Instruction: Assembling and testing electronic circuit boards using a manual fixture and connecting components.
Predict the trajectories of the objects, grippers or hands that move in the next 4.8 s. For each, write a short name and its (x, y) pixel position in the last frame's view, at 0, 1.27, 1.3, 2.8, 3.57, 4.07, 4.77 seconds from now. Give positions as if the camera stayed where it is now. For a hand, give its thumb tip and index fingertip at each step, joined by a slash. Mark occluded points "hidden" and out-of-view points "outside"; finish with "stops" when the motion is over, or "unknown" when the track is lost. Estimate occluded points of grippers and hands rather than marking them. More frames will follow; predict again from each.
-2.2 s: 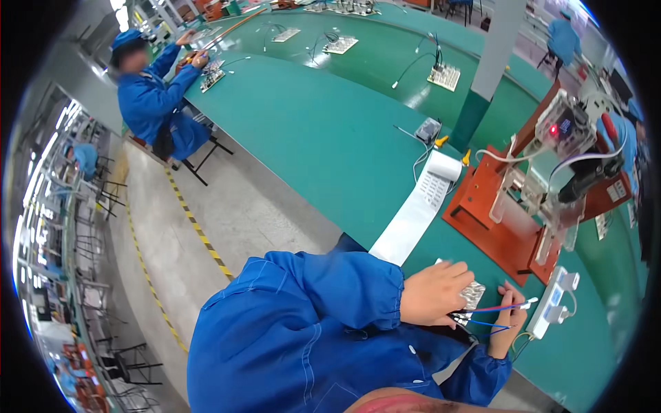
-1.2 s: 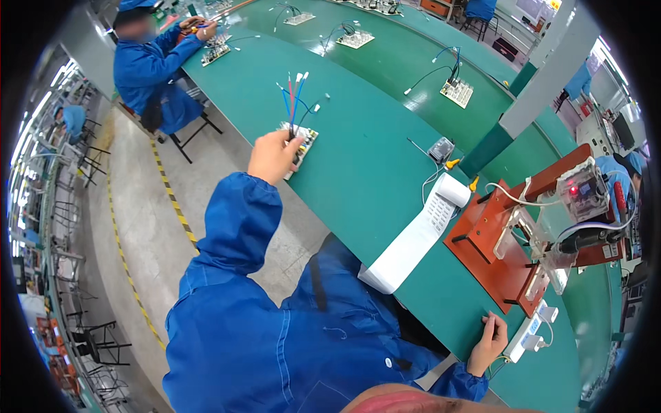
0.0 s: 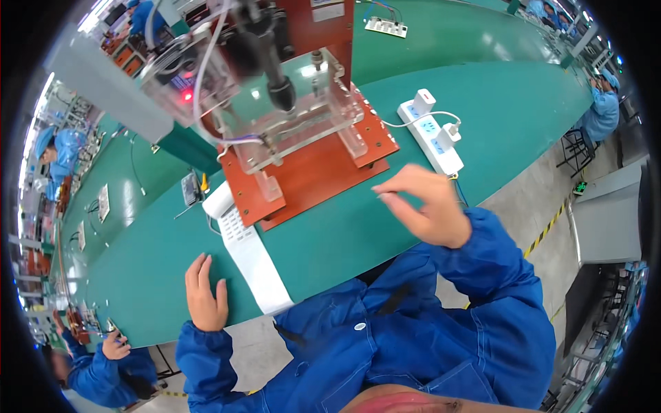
wired circuit board: (386, 27) hidden hidden (377, 289) (306, 146) (303, 146) (300, 143)
left hand: (217, 284)/(209, 262) (234, 290)/(222, 276) (234, 289)/(223, 275) (330, 282)/(332, 219) (181, 158)/(171, 128) outside (260, 154)/(270, 128)
right hand: (396, 193)/(389, 186) (372, 44)/(364, 38) (375, 44)/(366, 38) (370, 229)/(344, 210) (301, 155)/(296, 177) (298, 158)/(297, 184) (323, 167)/(316, 176)

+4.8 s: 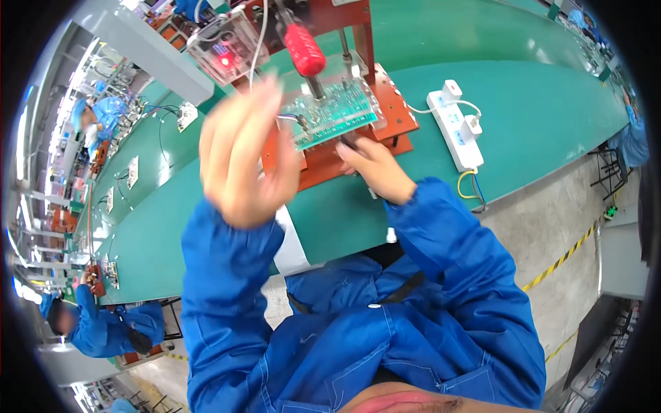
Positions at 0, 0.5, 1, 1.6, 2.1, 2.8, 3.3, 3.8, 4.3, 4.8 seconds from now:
wired circuit board: (330, 112) (330, 112) (330, 112) (330, 112) (330, 112) (330, 112) (330, 112) (316, 119) (332, 174) (348, 218)
white label roll strip: (286, 235) (286, 235) (225, 224) (247, 218) (260, 223) (262, 211) stops
left hand: (270, 120)/(274, 93) (229, 219)/(220, 213) (265, 207)/(246, 185) (256, 212)/(246, 188) (245, 201)/(243, 188) (247, 242)/(241, 234) (248, 239)/(242, 232) (250, 240)/(243, 234) (253, 241)/(244, 233) (354, 269)/(325, 206)
right hand: (341, 144)/(336, 153) (294, 264)/(282, 241) (274, 229)/(265, 220) (265, 205)/(263, 202) (263, 205)/(258, 202) (283, 63)/(261, 48) outside (348, 137)/(329, 136) (372, 158)/(344, 139) (354, 177)/(339, 160)

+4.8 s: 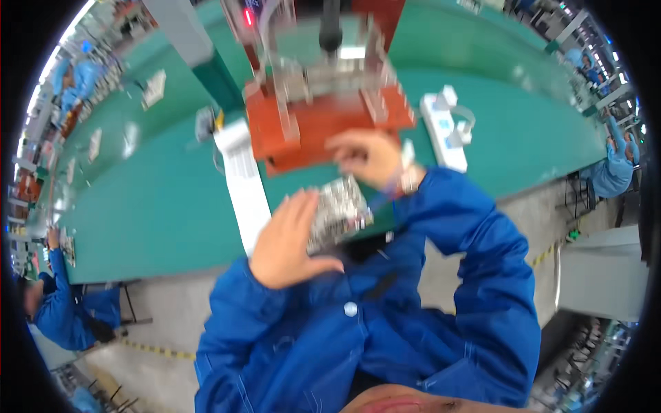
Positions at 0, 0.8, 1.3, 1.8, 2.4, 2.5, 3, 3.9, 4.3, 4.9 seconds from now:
wired circuit board: (336, 212) (331, 219) (328, 223) (326, 221) (328, 222) (327, 220) (297, 252) (173, 75) stops
left hand: (335, 265)/(313, 196) (325, 257)/(310, 199) (320, 257)/(306, 200) (321, 257)/(306, 197) (322, 254)/(309, 200) (323, 255)/(308, 201) (277, 268)/(271, 263) (154, 87)/(157, 78) (174, 90)/(166, 81) (374, 295)/(364, 294)
right hand: (344, 171)/(330, 152) (349, 187)/(350, 182) (344, 189)/(347, 185) (343, 189)/(344, 184) (353, 204)/(345, 194) (356, 203)/(344, 188) (369, 186)/(360, 170) (328, 230)/(328, 208) (252, 276)/(271, 261) (293, 270)/(247, 232)

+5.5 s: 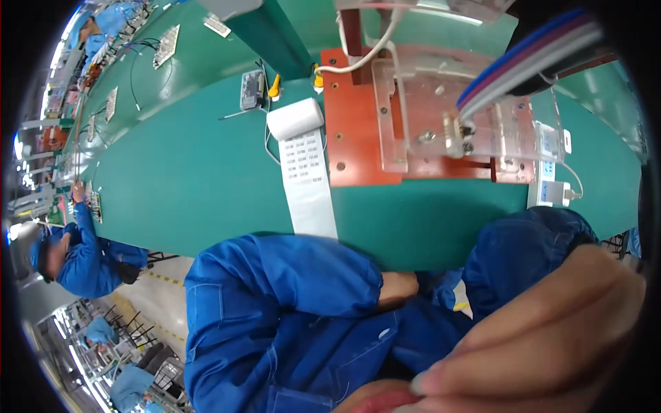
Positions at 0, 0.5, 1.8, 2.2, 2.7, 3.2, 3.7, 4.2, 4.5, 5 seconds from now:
left hand: (392, 286)/(390, 282) (388, 297)/(387, 291) (400, 295)/(396, 295) (400, 288)/(399, 284) (401, 307)/(398, 306) (395, 288)/(396, 281) (392, 280)/(394, 277) (389, 276)/(396, 268) (391, 278)/(394, 274) (397, 281)/(398, 276)
right hand: (399, 364)/(424, 333) (121, 203)/(149, 166) outside unknown

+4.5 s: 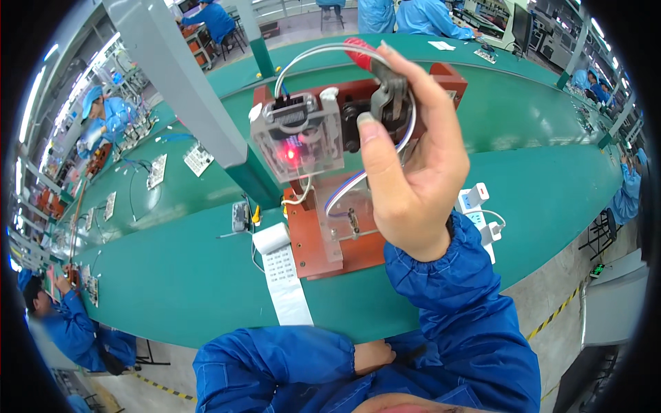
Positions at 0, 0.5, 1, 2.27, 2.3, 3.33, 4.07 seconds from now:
right hand: (374, 129)/(390, 62) (385, 120)/(436, 37) (320, 183)/(278, 114) (320, 171)/(280, 119) (319, 172)/(278, 119) (314, 174)/(274, 126) (314, 175)/(268, 126)

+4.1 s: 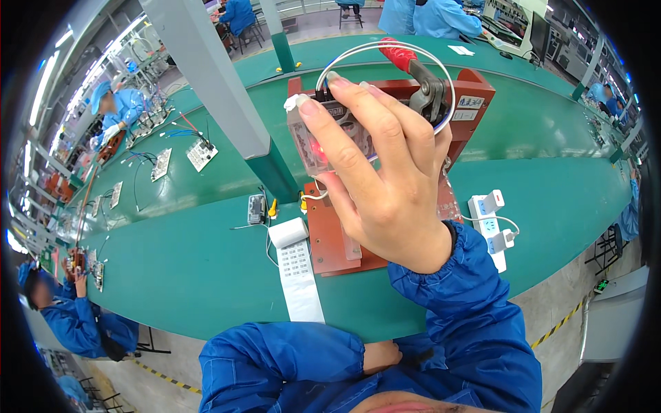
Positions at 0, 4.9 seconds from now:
left hand: (387, 359)/(388, 355) (375, 351)/(376, 346)
right hand: (343, 164)/(310, 112) (329, 190)/(304, 117)

